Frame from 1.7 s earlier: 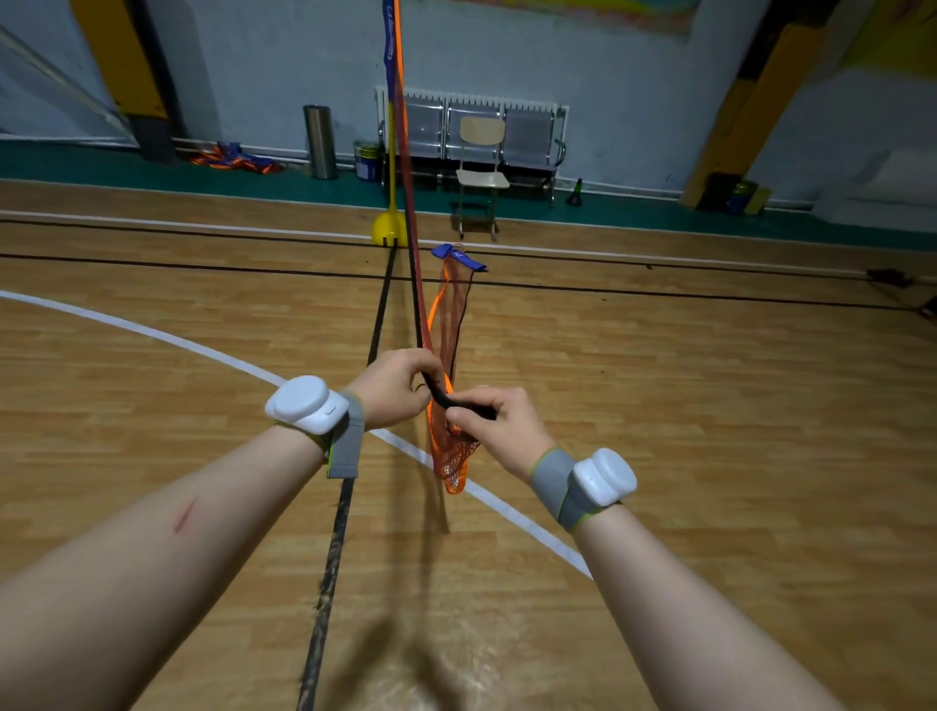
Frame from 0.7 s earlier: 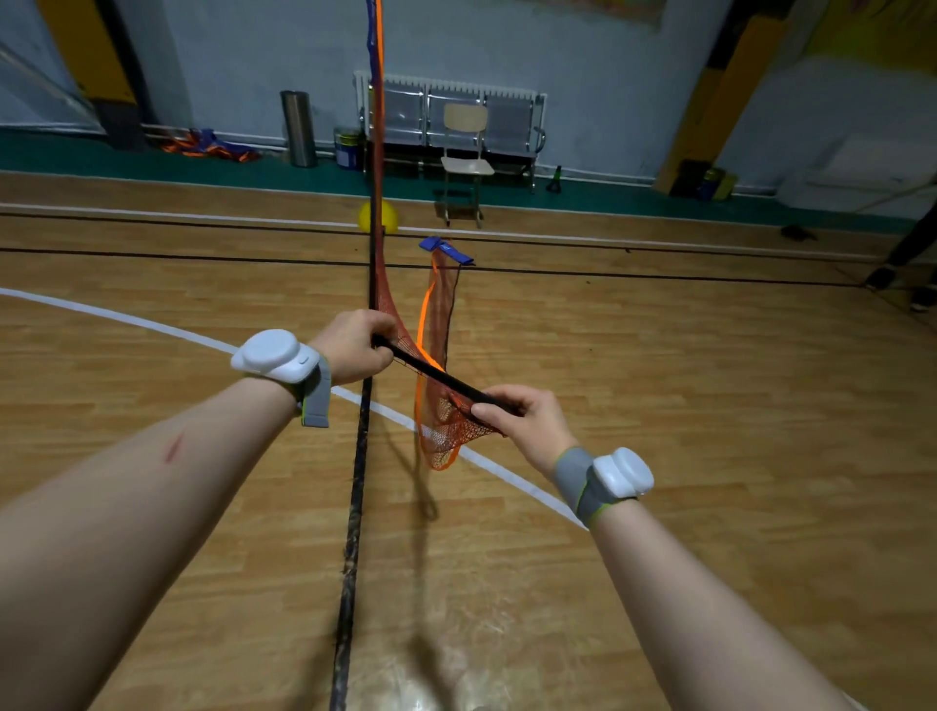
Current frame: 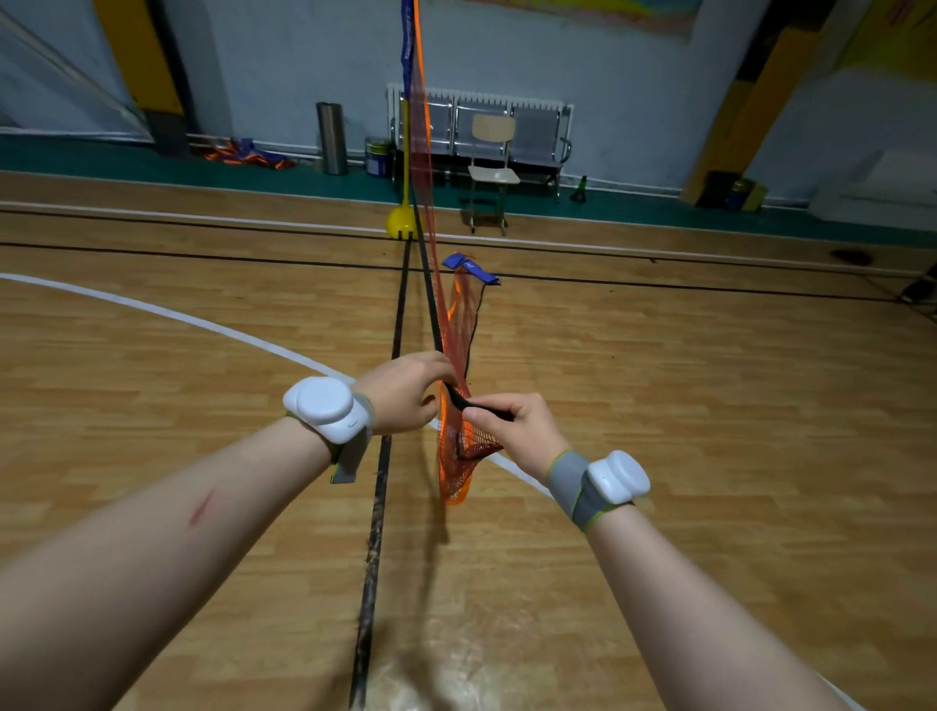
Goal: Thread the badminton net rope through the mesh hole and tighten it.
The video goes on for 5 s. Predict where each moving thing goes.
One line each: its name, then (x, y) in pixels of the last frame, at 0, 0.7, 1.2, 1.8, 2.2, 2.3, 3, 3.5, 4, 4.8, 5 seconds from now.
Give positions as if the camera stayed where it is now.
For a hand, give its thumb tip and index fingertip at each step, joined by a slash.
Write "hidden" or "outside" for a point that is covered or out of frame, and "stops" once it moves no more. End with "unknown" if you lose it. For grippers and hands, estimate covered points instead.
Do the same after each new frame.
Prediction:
orange badminton net with black edge: (454, 364) (473, 383) (514, 405) (566, 448) (515, 461) (494, 469) (498, 571) (481, 594) (507, 662) (554, 695) outside
left hand: (440, 395)/(462, 380) (446, 378)/(447, 386) (486, 416)/(489, 416) (553, 475)/(560, 482) (485, 470)/(487, 486) (460, 481)/(462, 495) (496, 609)/(515, 588) (454, 629)/(457, 635) (480, 633)/(485, 661) (488, 699)/outside (463, 708)/outside
right hand: (466, 411)/(459, 404) (510, 455)/(531, 452) (556, 468)/(551, 457) (570, 512)/(591, 503) (549, 546)/(578, 541) (545, 555)/(571, 550) (525, 646)/(509, 624) (504, 648)/(506, 635) (505, 688)/(485, 628) outside outside

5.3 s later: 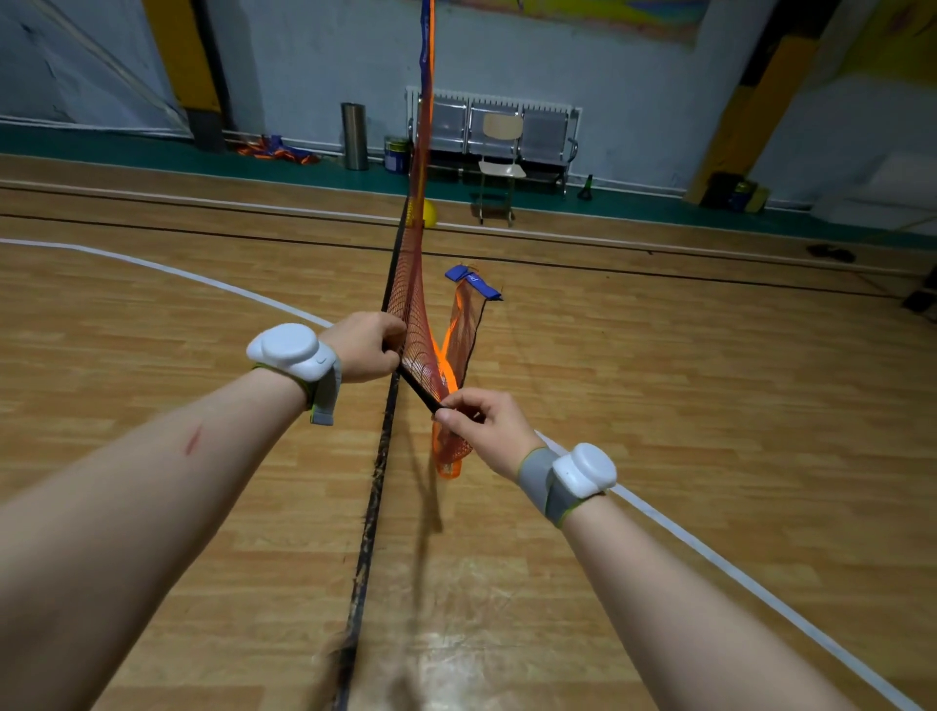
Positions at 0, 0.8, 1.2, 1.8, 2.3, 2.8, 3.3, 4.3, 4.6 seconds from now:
orange badminton net with black edge: (426, 358) (323, 389) (258, 402) (252, 422) (270, 462) (249, 486) (148, 536) outside outside
left hand: (392, 350)/(394, 348) (298, 401)/(305, 405) (222, 393)/(221, 399) (238, 418)/(267, 411) (239, 471)/(228, 481) (199, 454)/(186, 476) (116, 523)/(127, 541) outside outside
right hand: (437, 411)/(435, 415) (323, 442)/(327, 437) (284, 468)/(288, 473) (223, 471)/(222, 475) (277, 521)/(287, 525) (296, 553)/(305, 559) (108, 612)/(117, 584) outside outside

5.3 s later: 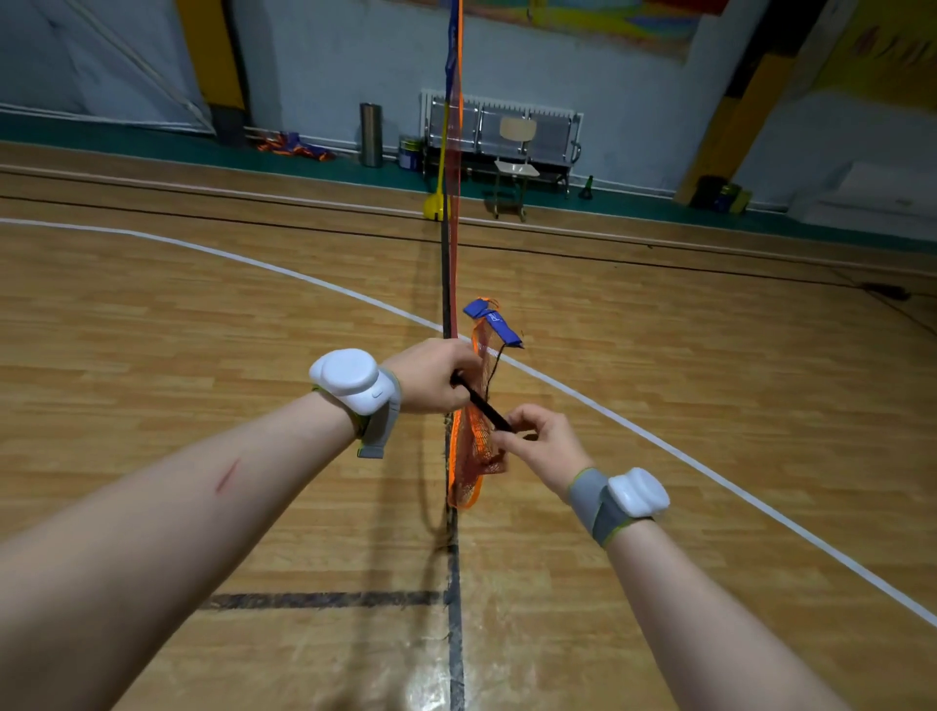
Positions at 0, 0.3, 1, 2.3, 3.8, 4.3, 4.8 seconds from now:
orange badminton net with black edge: (468, 381) (459, 379) (454, 384) (501, 438) (405, 573) (340, 602) (321, 680)
left hand: (462, 385)/(462, 385) (440, 363)/(439, 366) (429, 372)/(447, 364) (456, 421)/(457, 424) (392, 594)/(385, 567) (316, 594)/(311, 560) (323, 700)/(347, 668)
right hand: (492, 436)/(499, 434) (493, 451)/(503, 442) (492, 412)/(485, 408) (568, 504)/(568, 503) (432, 669)/(456, 690) outside outside

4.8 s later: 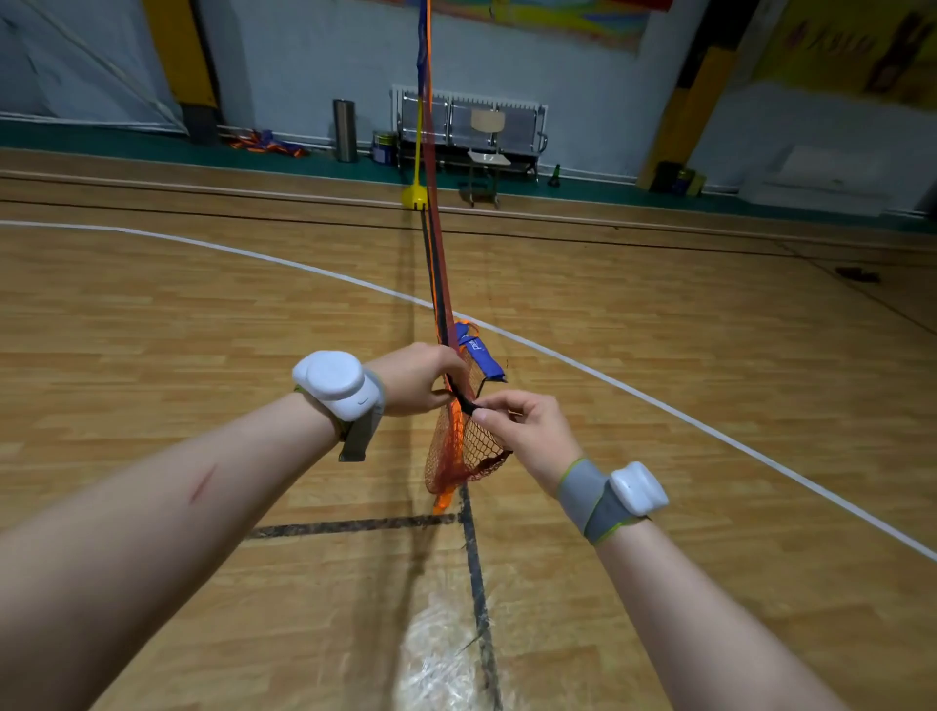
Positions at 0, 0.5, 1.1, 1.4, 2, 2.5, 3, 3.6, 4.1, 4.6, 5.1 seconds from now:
orange badminton net with black edge: (457, 375) (442, 382) (481, 381) (537, 411) (571, 480) (508, 460) (527, 518) (504, 559) (460, 560) (481, 648) (521, 691)
left hand: (456, 392)/(463, 386) (431, 379)/(423, 378) (463, 375)/(461, 370) (537, 421)/(549, 413) (570, 488)/(565, 480) (484, 464)/(474, 455) (496, 504)/(499, 477) (515, 580)/(523, 566) (447, 565)/(443, 550) (474, 620)/(491, 589) (562, 702)/(562, 676)
right hand: (471, 413)/(469, 412) (477, 445)/(491, 451) (540, 431)/(533, 426) (582, 453)/(567, 445) (600, 525)/(613, 529) (582, 564)/(589, 569) (583, 612)/(585, 621) (549, 622)/(548, 616) (538, 653)/(554, 665) outside outside

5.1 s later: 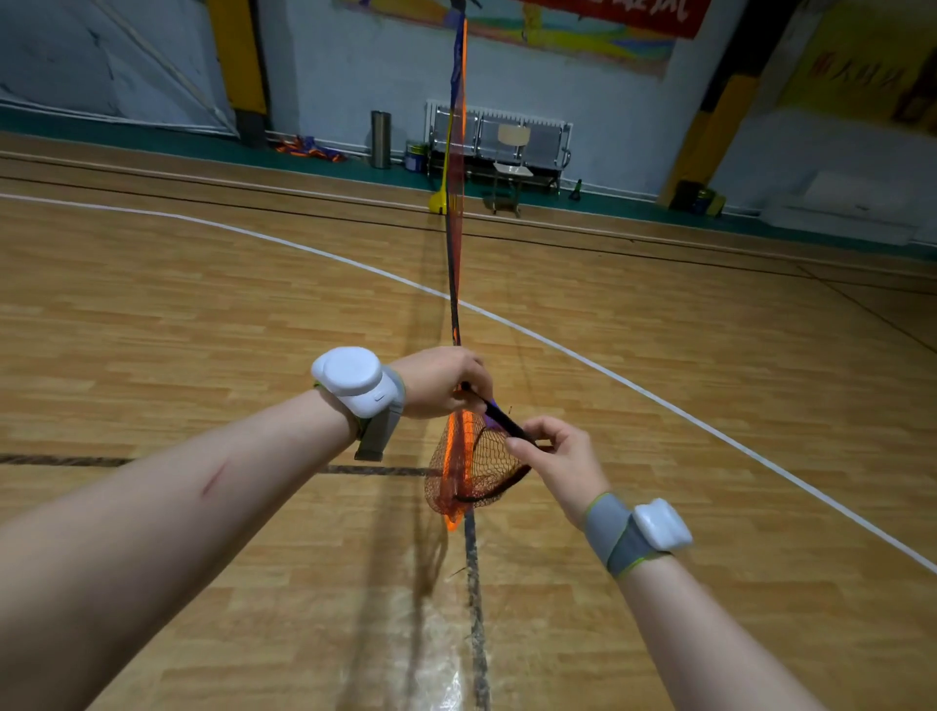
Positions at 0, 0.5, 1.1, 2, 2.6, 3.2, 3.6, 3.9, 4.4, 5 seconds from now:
orange badminton net with black edge: (464, 399) (476, 401) (547, 466) (447, 475) (448, 536) (406, 569) (376, 566) (381, 596) outside outside
left hand: (484, 402)/(488, 401) (465, 390)/(465, 387) (548, 463)/(567, 457) (427, 454)/(434, 453) (450, 503)/(484, 479) (414, 547)/(424, 544) (361, 519)/(367, 518) (370, 536)/(379, 536) outside/(502, 706) (450, 710)/(447, 681)
right hand: (504, 440)/(511, 437) (525, 471)/(528, 464) (588, 499)/(573, 482) (529, 570)/(536, 577) (495, 609)/(485, 587) (474, 624)/(489, 648) (495, 673)/(490, 679) (492, 708)/outside outside outside

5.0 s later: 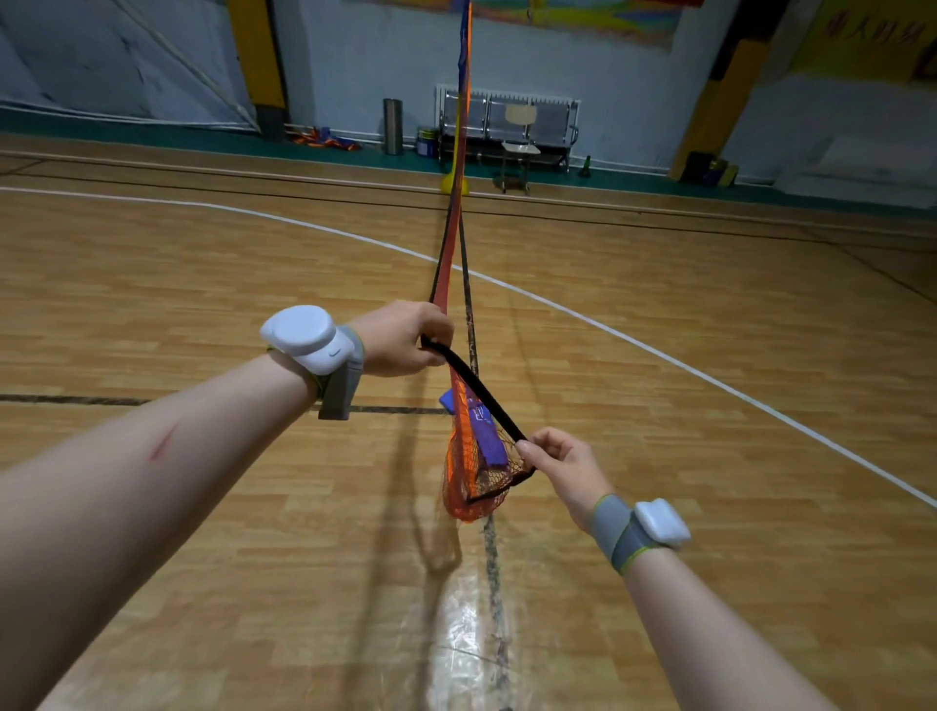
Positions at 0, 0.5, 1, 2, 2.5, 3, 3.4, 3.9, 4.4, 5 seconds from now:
orange badminton net with black edge: (458, 374) (473, 408) (439, 433) (375, 499) (472, 538) (521, 601) (492, 639) outside outside outside
left hand: (446, 354)/(445, 349) (465, 412)/(477, 394) (448, 457)/(453, 449) (364, 457)/(371, 472) (482, 537)/(515, 509) (548, 598)/(538, 578) (471, 613)/(454, 593) outside outside outside
right hand: (517, 448)/(522, 452) (511, 461)/(504, 455) (469, 483)/(464, 474) (459, 550)/(448, 565) (538, 586)/(520, 573) (565, 669)/(592, 679) outside outside outside outside

